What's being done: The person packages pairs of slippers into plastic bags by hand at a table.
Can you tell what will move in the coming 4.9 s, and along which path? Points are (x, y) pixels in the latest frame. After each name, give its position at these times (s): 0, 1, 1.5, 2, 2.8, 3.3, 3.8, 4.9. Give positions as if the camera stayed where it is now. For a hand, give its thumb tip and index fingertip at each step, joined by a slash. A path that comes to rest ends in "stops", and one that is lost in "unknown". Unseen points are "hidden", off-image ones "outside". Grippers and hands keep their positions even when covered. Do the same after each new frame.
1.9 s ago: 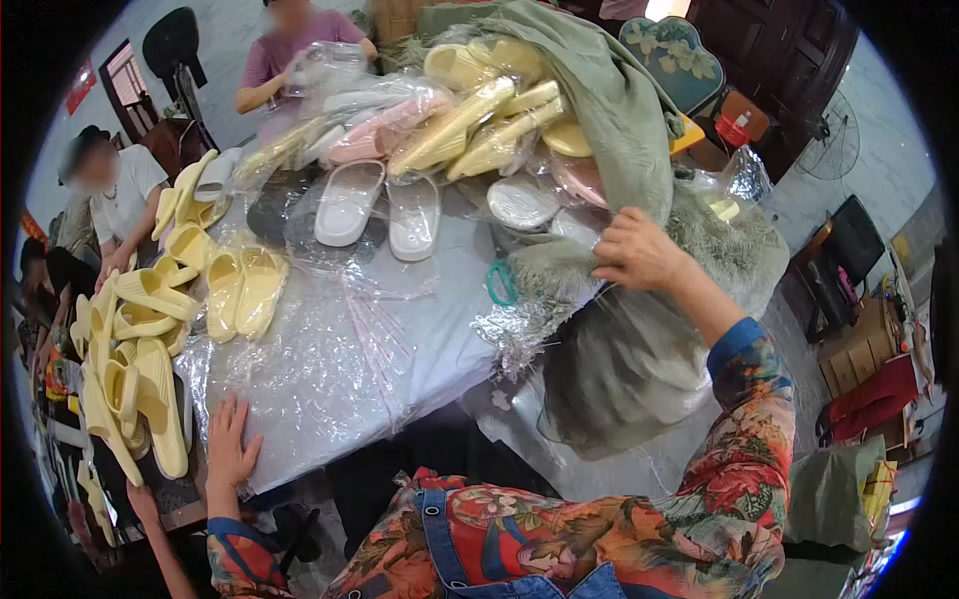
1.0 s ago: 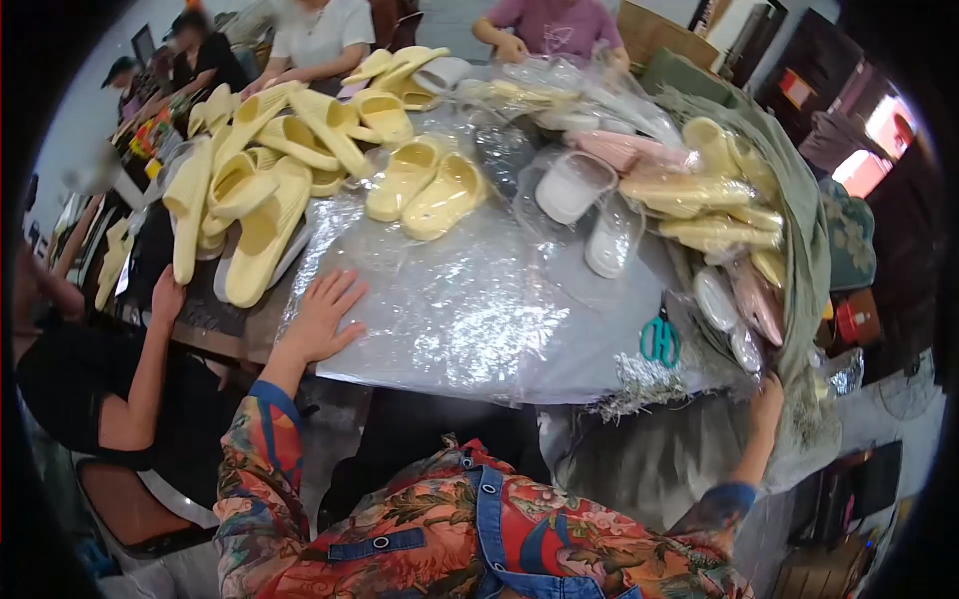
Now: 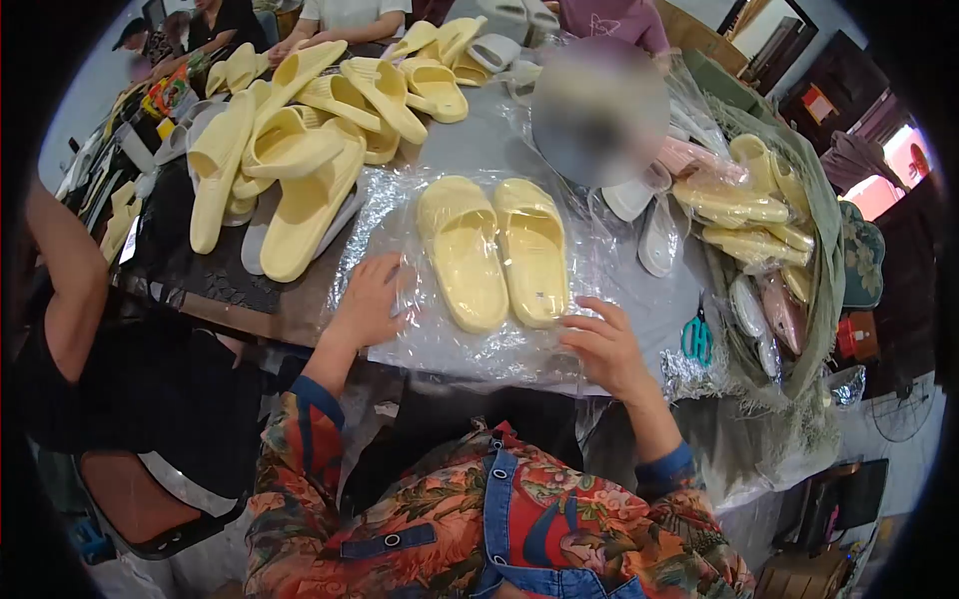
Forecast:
pair of yellow slippers: (496, 250) (517, 276) (524, 288) (520, 293) (496, 304) (495, 306) (484, 308) (462, 324)
clear plastic bag: (491, 270) (525, 295) (521, 301) (518, 301) (495, 312) (497, 313) (487, 314) (460, 333)
left hand: (416, 310)/(411, 272) (387, 266)/(383, 267) (387, 315)/(374, 324) (454, 201)/(447, 217) (446, 208)/(431, 219) (431, 199)/(419, 204) (445, 197)/(430, 190) outside
right hand: (574, 344)/(567, 335) (656, 359)/(659, 357) (651, 339)/(644, 357) (641, 342)/(641, 348) (634, 340)/(638, 341) (632, 334)/(634, 337) (630, 337)/(631, 339) (628, 343)/(633, 341)

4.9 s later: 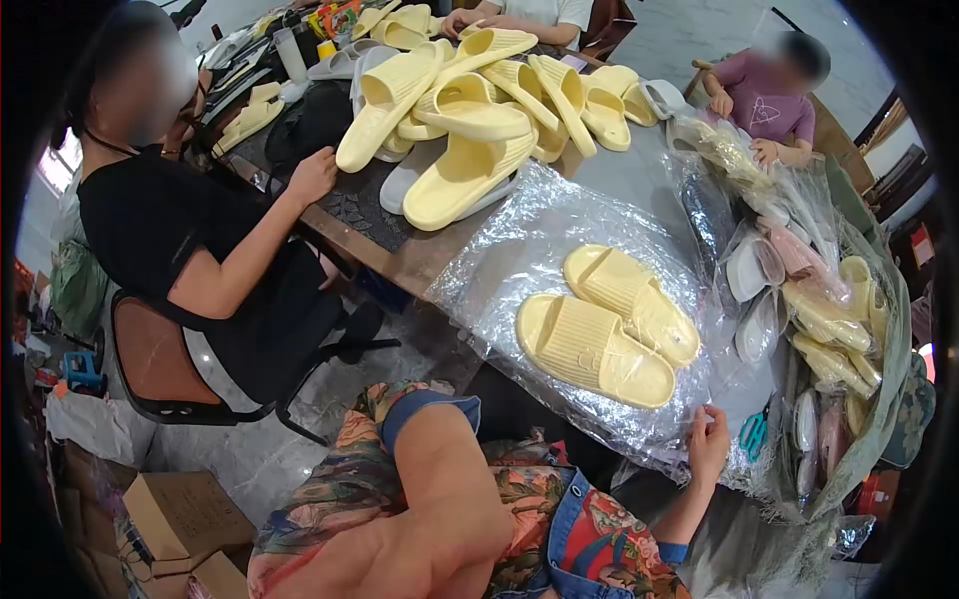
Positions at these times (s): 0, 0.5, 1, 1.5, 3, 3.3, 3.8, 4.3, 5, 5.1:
pair of yellow slippers: (611, 328) (654, 328) (654, 336) (644, 337) (622, 327) (678, 384) (622, 312) (659, 333) (635, 340) (638, 335)
clear plastic bag: (607, 335) (650, 334) (656, 350) (653, 352) (614, 322) (589, 294) (680, 339) (580, 282) (590, 305) (590, 305)
left hand: outside outside (594, 341)/(601, 295) (585, 360)/(592, 294) (557, 218)/(546, 226) (513, 204)/(499, 198) (536, 231)/(545, 215) (553, 243)/(552, 209) (617, 366)/(634, 350) (622, 414)/(643, 399)
right hand: (700, 412)/(704, 412) (696, 418)/(701, 416) (719, 402)/(722, 401) (732, 364)/(724, 367) (621, 337)/(631, 329) (688, 384)/(700, 371) (657, 337)/(661, 323) (668, 310)/(675, 324) (668, 402)/(670, 397) (658, 410)/(661, 402)

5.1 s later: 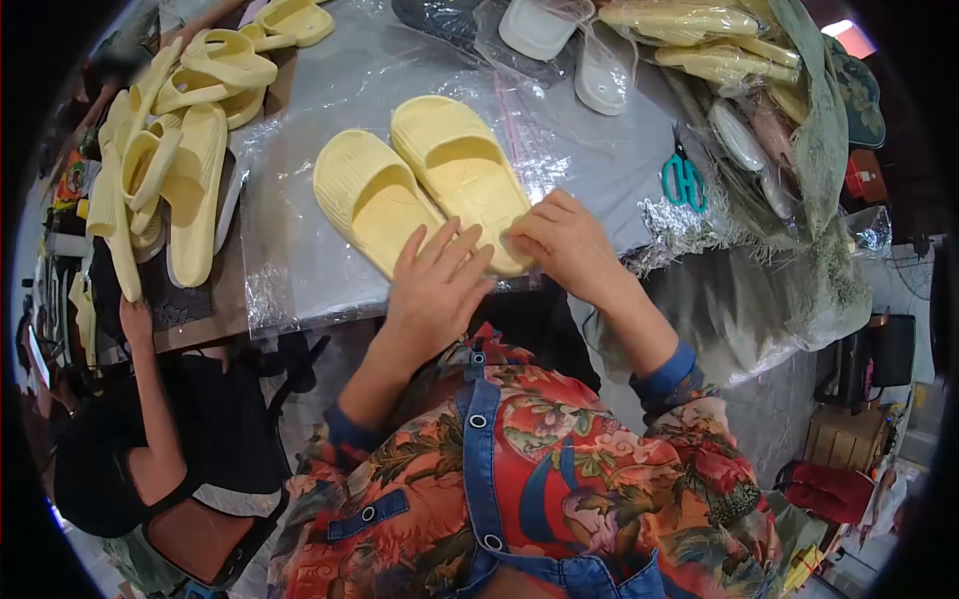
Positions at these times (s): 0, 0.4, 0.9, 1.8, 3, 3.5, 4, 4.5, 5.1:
pair of yellow slippers: (424, 190) (421, 187) (423, 188) (433, 194) (124, 166) (134, 167) stops
pair of light grey slippers: (569, 45) (569, 45) (569, 45) (569, 45) (569, 45) (569, 45) (554, 33) (564, 99) (412, 221)
clear plastic bag: (562, 63) (562, 63) (562, 63) (562, 63) (562, 63) (562, 63) (553, 50) (566, 116) (397, 227)
left hand: (477, 282)/(485, 250) (484, 279)/(487, 252) (486, 277)/(487, 252) (490, 274)/(492, 249) (109, 164)/(101, 176) (410, 251)/(382, 199) (185, 319)/(129, 342) (193, 275)/(160, 271) (284, 266)/(272, 266)
right hand: (522, 243)/(518, 233) (513, 253)/(516, 244) (512, 245)/(515, 233) (666, 212)/(665, 210) (511, 168)/(511, 166) (588, 88)/(589, 77) (565, 25)/(578, 30) (590, 72)/(575, 67) (434, 216)/(397, 203)

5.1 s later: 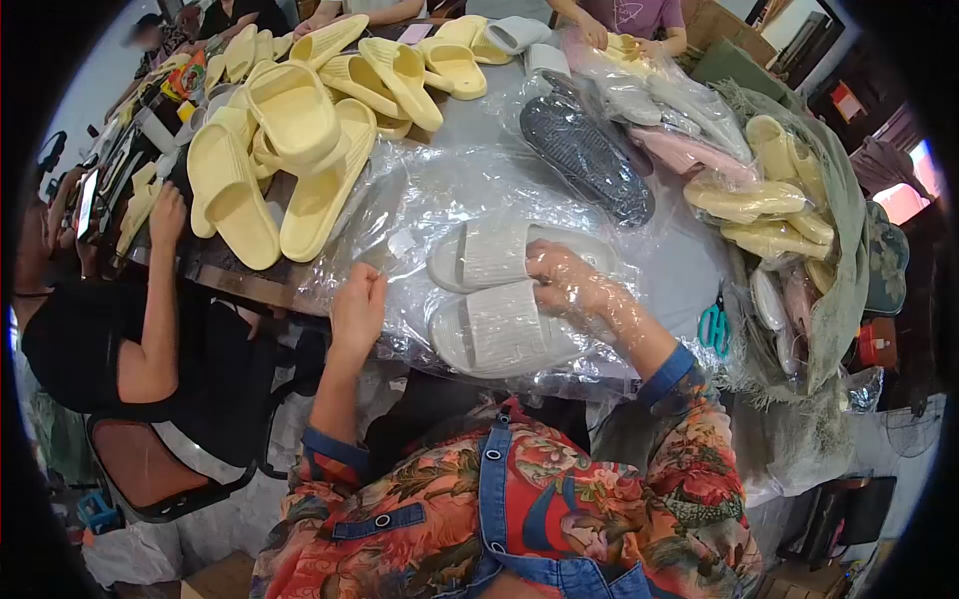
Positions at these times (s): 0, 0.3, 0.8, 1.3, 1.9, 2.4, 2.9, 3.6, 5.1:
pair of light grey slippers: (509, 292) (513, 291) (775, 278) (484, 296) (540, 272) (541, 280) (541, 262) (541, 268) (559, 286)
clear plastic bag: (502, 292) (492, 287) (499, 286) (454, 263) (470, 254) stops
left hand: (383, 279)/(371, 272) (438, 252)/(442, 217) (442, 270)/(441, 214) (420, 262)/(415, 209) (433, 252)/(429, 212) (420, 241)/(418, 214) (555, 356)/(565, 330) stops
right hand: (530, 295)/(506, 273) (534, 286)/(527, 275) (791, 317)/(806, 292) (486, 283)/(498, 269) (531, 262)/(552, 247) (615, 329)/(618, 321) (587, 338)/(588, 328) (591, 327)/(595, 318) (674, 347)/(676, 352)

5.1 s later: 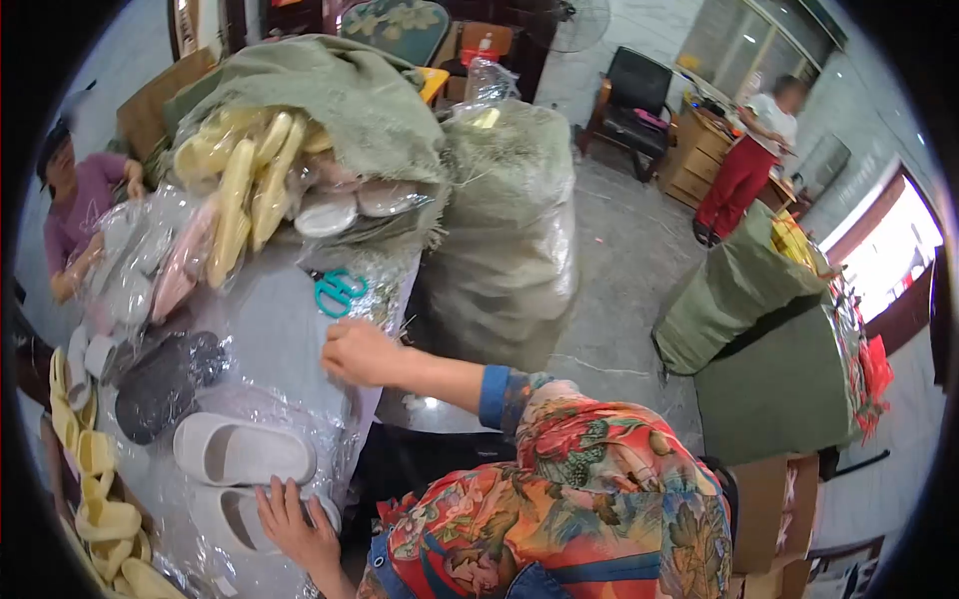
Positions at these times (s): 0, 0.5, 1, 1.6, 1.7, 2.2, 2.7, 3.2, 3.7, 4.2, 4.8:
pair of light grey slippers: (252, 479) (250, 484) (256, 487) (246, 487) (249, 492) (235, 486) (227, 525) (233, 519) hidden hidden hidden
clear plastic bag: (255, 494) (255, 494) (255, 494) (255, 494) (255, 494) (255, 494) (255, 494) (255, 494) (255, 494) (255, 494) (240, 539)
left hand: (310, 501)/(288, 485) (306, 502)/(288, 489) (246, 550)/(228, 555) (253, 545)/(221, 547) (254, 550)/(224, 554) (249, 561)/(219, 563) (206, 586)/(187, 584) (252, 596)/(253, 592) unknown
right hand: (326, 367)/(335, 361) (243, 479)/(246, 472) (241, 479)/(244, 472) (233, 480)/(220, 470) (233, 487)/(219, 476) (221, 489)/(208, 482) (234, 525)/(217, 536) (234, 535)/(218, 543) (220, 478)/(199, 471) (279, 522)/(249, 502) (276, 507)/(245, 488)

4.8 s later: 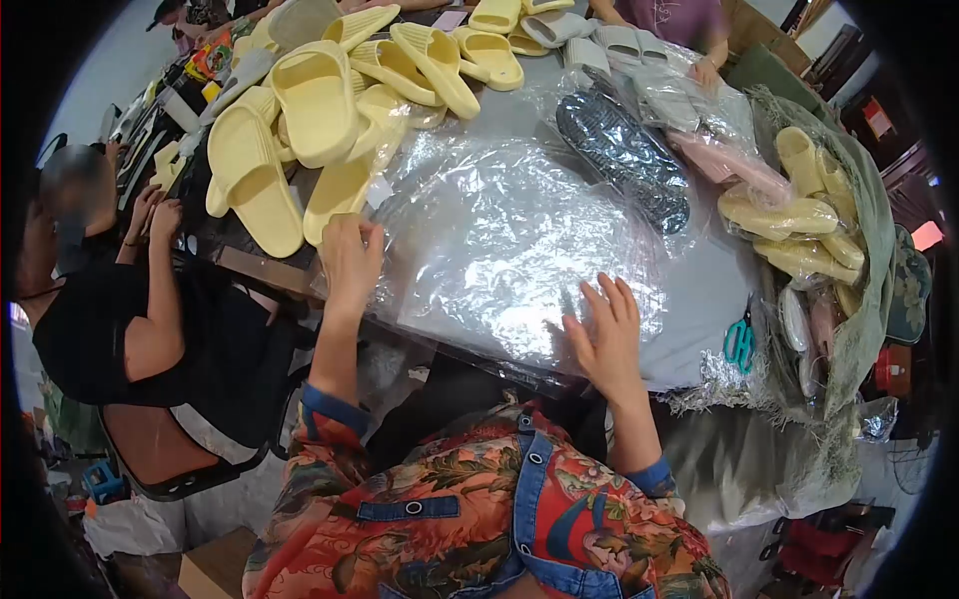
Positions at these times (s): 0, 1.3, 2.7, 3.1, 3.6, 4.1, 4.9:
clear plastic bag: (487, 255) (513, 269) (528, 276) (529, 280) (523, 269) (541, 260) (552, 255)
bagged pair of black slippers: (623, 157) (623, 157) (623, 157) (623, 157) (623, 157) (612, 142) (617, 81)
left hand: (378, 230)/(368, 231) (391, 257)/(387, 264) (397, 287)/(386, 287) (421, 288)/(406, 292) (414, 254)/(385, 240) (430, 230)/(410, 214) (439, 221)/(397, 185)
right hand: (569, 323)/(587, 287) (608, 340)/(634, 300) (525, 319)/(546, 276) (528, 317)/(549, 274) (659, 282)/(684, 259) (691, 156)/(676, 174) (680, 62)/(675, 56)

